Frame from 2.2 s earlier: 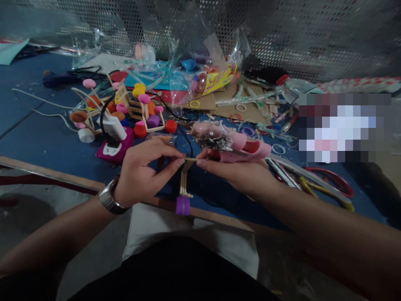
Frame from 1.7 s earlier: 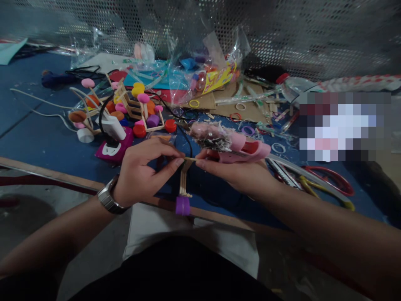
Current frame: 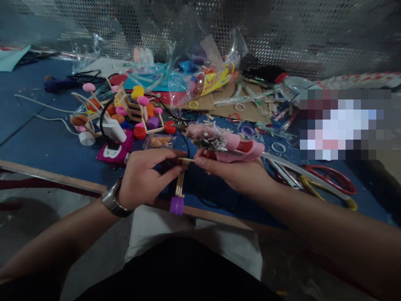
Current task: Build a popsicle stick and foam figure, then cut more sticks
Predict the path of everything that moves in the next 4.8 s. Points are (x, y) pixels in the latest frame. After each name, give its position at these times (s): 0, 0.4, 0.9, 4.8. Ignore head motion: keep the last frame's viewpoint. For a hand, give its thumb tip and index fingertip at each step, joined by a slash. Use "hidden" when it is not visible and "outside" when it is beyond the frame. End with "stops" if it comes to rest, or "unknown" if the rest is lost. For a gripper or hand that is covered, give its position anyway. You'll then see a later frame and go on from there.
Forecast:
pink hot glue gun: (227, 144) (225, 143) (225, 144) (283, 99)
left hand: (185, 166)/(185, 159) (186, 166)/(190, 160) (186, 166)/(193, 157) (192, 207)/(175, 192)
right hand: (192, 158)/(196, 157) (191, 158)/(194, 152) (191, 159)/(193, 154) (241, 117)/(244, 120)

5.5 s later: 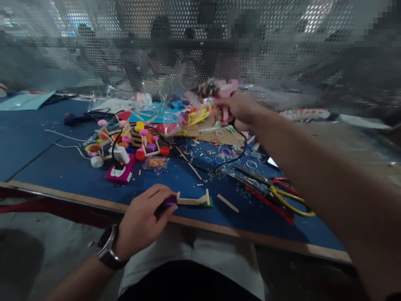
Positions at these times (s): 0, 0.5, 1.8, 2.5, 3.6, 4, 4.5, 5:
pink hot glue gun: (217, 121) (212, 115) (228, 122) (219, 127) (222, 129) stops
popsicle stick figure with purple and green ends: (190, 201) (194, 195) (195, 193) (195, 192) (195, 186) (197, 188) (201, 197) (226, 167)
left hand: (173, 203)/(177, 198) (178, 197)/(182, 192) (179, 196)/(181, 190) (179, 195)/(181, 190) (182, 191)/(180, 182) (181, 193)/(181, 185) (184, 197)/(185, 187) (181, 195)/(178, 180)

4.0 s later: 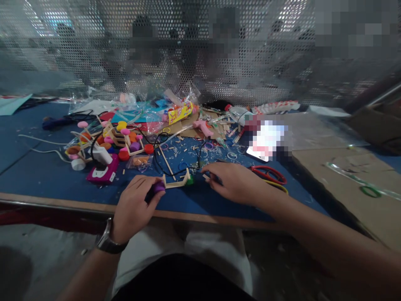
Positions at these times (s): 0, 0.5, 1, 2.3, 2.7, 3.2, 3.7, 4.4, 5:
popsicle stick figure with purple and green ends: (176, 183) (180, 191) (203, 161) (193, 153) stops
small clear plastic bag: (139, 162) (139, 162) (139, 162) (199, 181) (194, 161) (189, 174) (190, 185) (190, 178) (189, 165)
orange foam clay lump: (140, 161) (140, 161) (140, 161) (199, 180) (195, 160) hidden hidden hidden (187, 168)
red-handled cutting pliers: (237, 182) (237, 182) (237, 182) (237, 182) (237, 182) (237, 182) (237, 182) (247, 160) (220, 141)
left hand: (162, 189)/(162, 182) (165, 193)/(166, 183) (161, 191)/(158, 177) (187, 180)/(193, 184) (196, 154)/(197, 151) (200, 164)/(192, 172) (198, 183)/(186, 176) (192, 165)/(185, 175) (187, 153)/(183, 162)
right hand: (208, 180)/(201, 175) (198, 197)/(193, 190) (214, 170)/(220, 171) (208, 170)/(200, 162) (203, 153)/(201, 153) (197, 171)/(195, 165) (217, 149)/(216, 152) (247, 164)/(248, 163) (216, 144)/(217, 141)

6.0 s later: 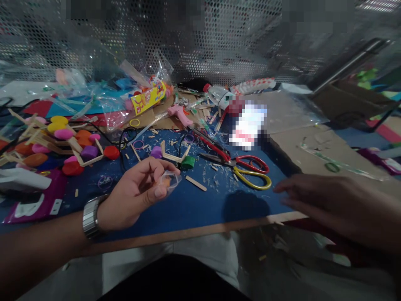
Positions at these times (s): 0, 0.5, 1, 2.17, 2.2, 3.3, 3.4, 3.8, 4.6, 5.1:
small clear plastic bag: (169, 180) (166, 185) (162, 191) (169, 195) (168, 195) (173, 191) (173, 189) (172, 196) (176, 186) (181, 176)
orange foam clay lump: (166, 180) (163, 185) (155, 191) (163, 196) (163, 195) (168, 191) (168, 189) (167, 196) (175, 185) (185, 173)
left hand: (169, 186)/(157, 185) (173, 192)/(156, 186) (176, 216)/(151, 187) (190, 228)/(176, 185) (189, 222)/(176, 183) (184, 204)/(179, 175) (184, 202)/(179, 175) (187, 210)/(188, 178) (183, 199)/(181, 172) (170, 183)/(178, 167)
right hand: (278, 197)/(273, 195) (264, 223)/(253, 217) (185, 190)/(170, 193) (171, 198)/(173, 193) (171, 197)/(173, 192) (177, 190)/(175, 189) (179, 190)/(175, 186) (174, 198)/(173, 195) (187, 184)/(181, 181) (198, 169)/(194, 168)

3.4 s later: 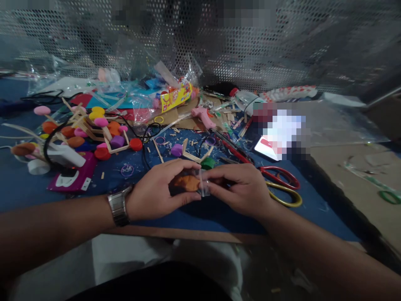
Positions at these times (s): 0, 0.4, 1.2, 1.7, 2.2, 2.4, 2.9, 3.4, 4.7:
small clear plastic bag: (193, 183) (191, 190) (197, 180) (203, 171) (202, 164) (194, 171) (187, 189) (182, 184) hidden
orange foam clay lump: (187, 182) (186, 189) (196, 179) (208, 168) (211, 162) (206, 169) (198, 188) (220, 170) (282, 118)
left hand: (203, 198)/(201, 170) (206, 206)/(210, 175) (204, 194)/(203, 168) (193, 176)/(202, 162) (187, 168)/(200, 153) (197, 189)/(201, 159) (210, 220)/(203, 178) (205, 208)/(198, 172) (262, 215)/(240, 150)
right hand: (199, 185)/(195, 181) (193, 192)/(191, 190) (209, 180)/(202, 176) (222, 166)/(218, 166) (221, 168)/(218, 157) (210, 175)/(212, 165) (201, 198)/(202, 187) (231, 174)/(232, 165) (282, 139)/(294, 95)

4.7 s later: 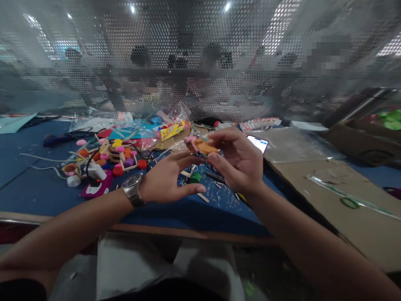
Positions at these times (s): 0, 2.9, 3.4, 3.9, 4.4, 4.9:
orange foam clay lump: (207, 148) (199, 178) (199, 180) (200, 182) (200, 184) (199, 188)
left hand: (209, 194)/(206, 164) (190, 213)/(183, 212) (195, 209)/(184, 205) (195, 209)/(184, 206) (193, 206)/(183, 204) (196, 210)/(186, 209)
right hand: (209, 156)/(208, 140) (196, 190)/(185, 175) unknown

